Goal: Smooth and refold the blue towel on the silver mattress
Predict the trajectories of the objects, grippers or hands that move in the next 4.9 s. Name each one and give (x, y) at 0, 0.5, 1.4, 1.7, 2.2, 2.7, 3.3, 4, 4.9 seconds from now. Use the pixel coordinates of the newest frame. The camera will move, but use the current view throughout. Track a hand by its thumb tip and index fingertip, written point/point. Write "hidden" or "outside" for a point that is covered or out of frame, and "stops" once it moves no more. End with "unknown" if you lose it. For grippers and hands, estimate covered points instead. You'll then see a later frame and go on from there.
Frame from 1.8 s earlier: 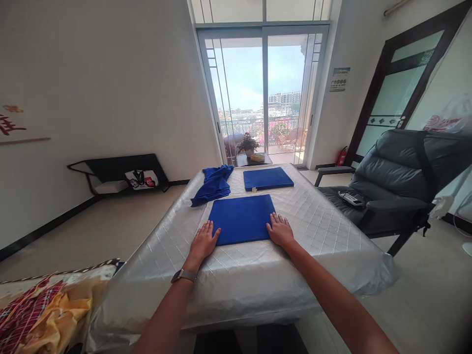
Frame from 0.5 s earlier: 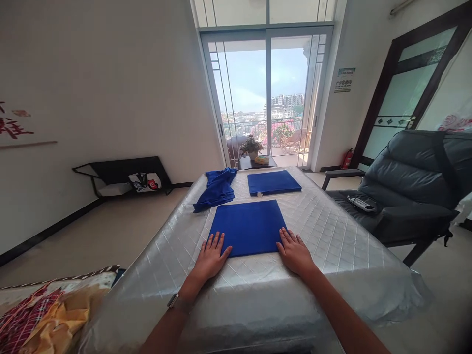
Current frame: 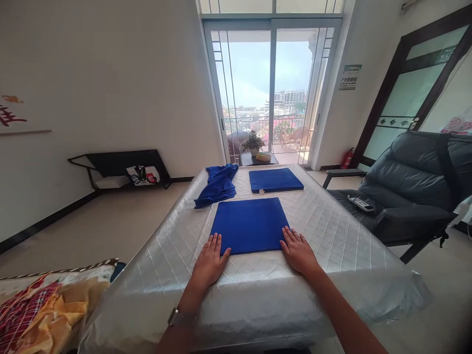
left hand: (229, 249)/(219, 235) (230, 249)/(220, 235) (230, 248)/(222, 235) (231, 248)/(221, 235) (230, 249)/(221, 236) (229, 250)/(219, 237) (289, 243)/(284, 228) (236, 245)/(228, 231) (263, 247)/(259, 231)

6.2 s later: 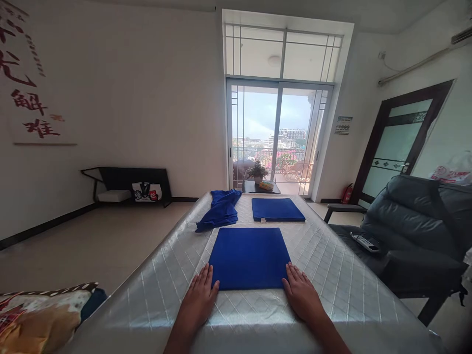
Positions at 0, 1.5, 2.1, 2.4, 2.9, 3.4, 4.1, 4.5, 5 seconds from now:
left hand: (217, 283)/(212, 268) (288, 260)/(284, 249) (231, 257)/(224, 247) (228, 257)/(221, 247) (225, 256)/(218, 247) (223, 257)/(215, 248) (280, 247)/(273, 240) (263, 243)/(256, 236) (228, 238)/(219, 234)
right hand: (284, 280)/(286, 266) (282, 264)/(279, 251) unknown

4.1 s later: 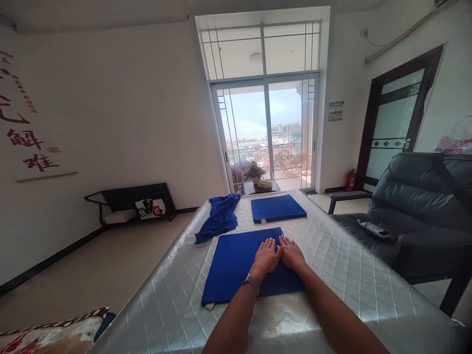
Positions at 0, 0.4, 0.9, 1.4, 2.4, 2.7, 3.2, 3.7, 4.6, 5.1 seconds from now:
left hand: (281, 247)/(275, 240) (264, 245)/(257, 239) (229, 245)/(220, 241) (228, 243)/(221, 241) (229, 245)/(220, 241) (228, 245)/(220, 241) (236, 243)/(229, 236) (280, 235)/(278, 229) (233, 239)/(226, 234) (232, 239)/(226, 235)
right hand: (278, 246)/(279, 237) (277, 245)/(279, 236) (277, 245)/(280, 236) (273, 236)/(276, 228) (274, 234)/(277, 227) (274, 234)/(277, 227) (274, 235)/(277, 227) (277, 237)/(276, 228) (275, 235)/(277, 227) (275, 234)/(276, 227)

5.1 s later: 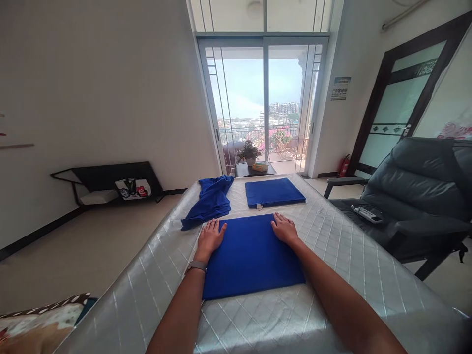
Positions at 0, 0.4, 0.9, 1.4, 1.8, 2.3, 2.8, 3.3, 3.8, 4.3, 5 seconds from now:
left hand: (226, 225)/(218, 220) (235, 224)/(238, 218) (274, 225)/(277, 219) (272, 225)/(268, 218) (232, 227)/(227, 220) (230, 225)/(221, 219) (231, 224)/(224, 215) (287, 223)/(285, 216) (267, 223)/(260, 217) (227, 227)/(217, 222) (229, 226)/(219, 221)

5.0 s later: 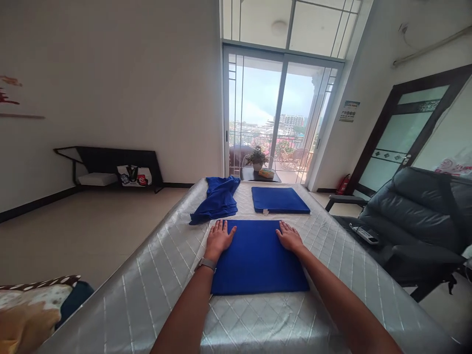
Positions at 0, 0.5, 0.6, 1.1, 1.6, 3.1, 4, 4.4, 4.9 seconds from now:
left hand: (236, 228)/(225, 221) (235, 228)/(225, 221) (235, 228)/(225, 221) (270, 238)/(266, 230) (286, 241)/(282, 231) (234, 242)/(223, 232) (270, 263)/(266, 246) (300, 261)/(292, 245) (239, 272)/(232, 254)
right hand: (277, 230)/(280, 221) (278, 239)/(282, 229) (278, 238)/(282, 229) (279, 238)/(281, 229) (280, 242)/(280, 229) (281, 238)/(283, 227) (284, 256)/(286, 244) (287, 261)/(285, 245) unknown

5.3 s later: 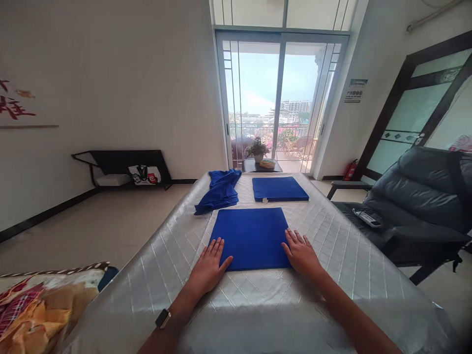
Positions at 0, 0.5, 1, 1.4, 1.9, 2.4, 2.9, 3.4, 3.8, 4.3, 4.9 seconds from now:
left hand: (232, 257)/(225, 240) (232, 258)/(224, 241) (295, 264)/(290, 245) (241, 264)/(236, 246) (227, 269)/(223, 249) (225, 268)/(227, 268) (227, 268)/(227, 269) (285, 254)/(282, 253) (288, 237)/(283, 223) (236, 225)/(226, 217) (225, 220)/(219, 215)
right hand: (283, 244)/(285, 231) (284, 260)/(288, 245) (287, 262)/(286, 246) (284, 259)/(287, 244) (287, 260)/(288, 245) (289, 256)/(287, 246) (278, 235)/(281, 225) (279, 237)/(281, 225) (282, 239)/(279, 226) (281, 236)/(282, 225) (280, 235)/(281, 225)

